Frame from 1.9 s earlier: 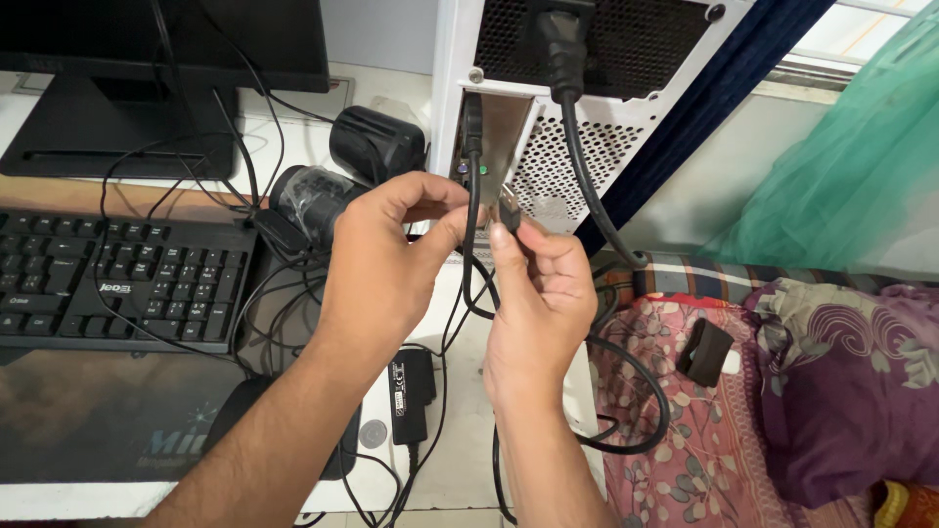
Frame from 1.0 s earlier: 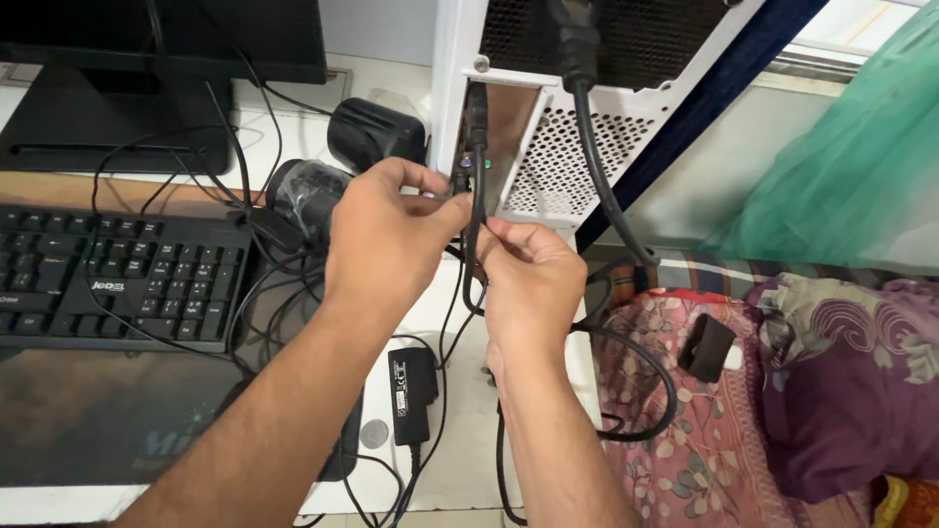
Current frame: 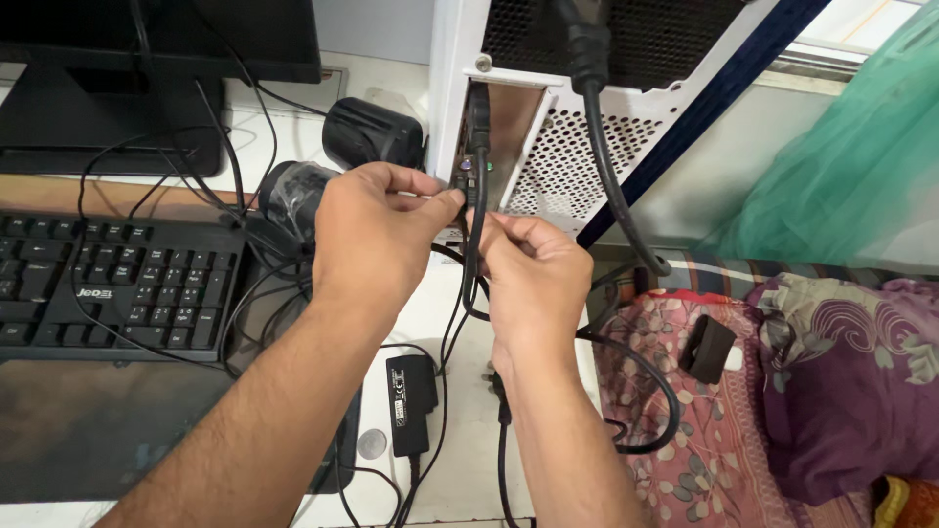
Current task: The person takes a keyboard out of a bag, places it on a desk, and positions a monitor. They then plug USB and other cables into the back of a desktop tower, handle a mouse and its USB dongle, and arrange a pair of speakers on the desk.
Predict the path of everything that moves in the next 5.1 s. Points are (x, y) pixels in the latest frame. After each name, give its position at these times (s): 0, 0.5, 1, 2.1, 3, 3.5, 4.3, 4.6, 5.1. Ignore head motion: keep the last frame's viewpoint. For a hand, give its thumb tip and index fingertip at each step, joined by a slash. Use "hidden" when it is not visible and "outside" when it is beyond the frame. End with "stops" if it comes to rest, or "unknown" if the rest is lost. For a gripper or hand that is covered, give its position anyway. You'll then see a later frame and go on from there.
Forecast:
black speaker with clear tape: (298, 201) (298, 201) (298, 201) (298, 201) (313, 177) (327, 194) (348, 192) (354, 205) (356, 213)
left hand: (454, 197)/(430, 200) (455, 201)/(430, 204) (441, 195)/(422, 197) outside (303, 208)/(278, 177) (278, 177)/(289, 140) (322, 186)/(318, 194) (337, 212)/(322, 209) (375, 240)/(317, 171)
right hand: (479, 215)/(477, 218) (478, 207)/(480, 211) (493, 203)/(481, 212) outside/(176, 519) (329, 187)/(369, 165) (341, 184)/(387, 171) (307, 212)/(318, 177) (349, 197)/(372, 137) (369, 179)/(397, 107)

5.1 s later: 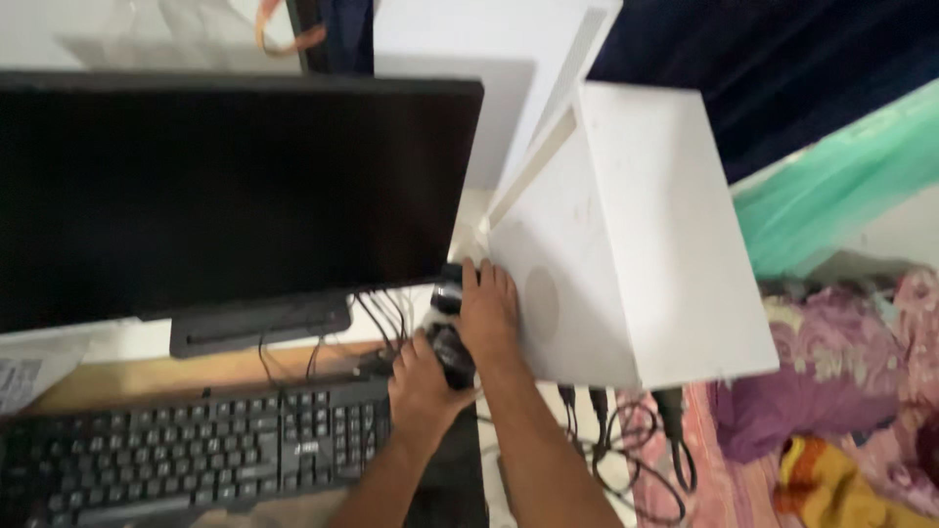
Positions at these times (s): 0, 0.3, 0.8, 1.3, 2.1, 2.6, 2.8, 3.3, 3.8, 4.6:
black speaker with clear tape: (449, 353) (453, 356) (447, 402) (443, 502) outside outside outside hidden hidden hidden
plain black speaker: (458, 290) (461, 294) (471, 307) (498, 337) (638, 503) outside outside hidden hidden hidden
left hand: (483, 391)/(419, 331) (473, 395)/(418, 335) (477, 433)/(416, 352) (466, 520)/(396, 397) outside outside outside unknown
right hand: (452, 320)/(469, 258) (454, 325)/(470, 265) (455, 341)/(494, 275) (462, 366)/(524, 293) outside/(720, 390) outside/(723, 517) outside unknown

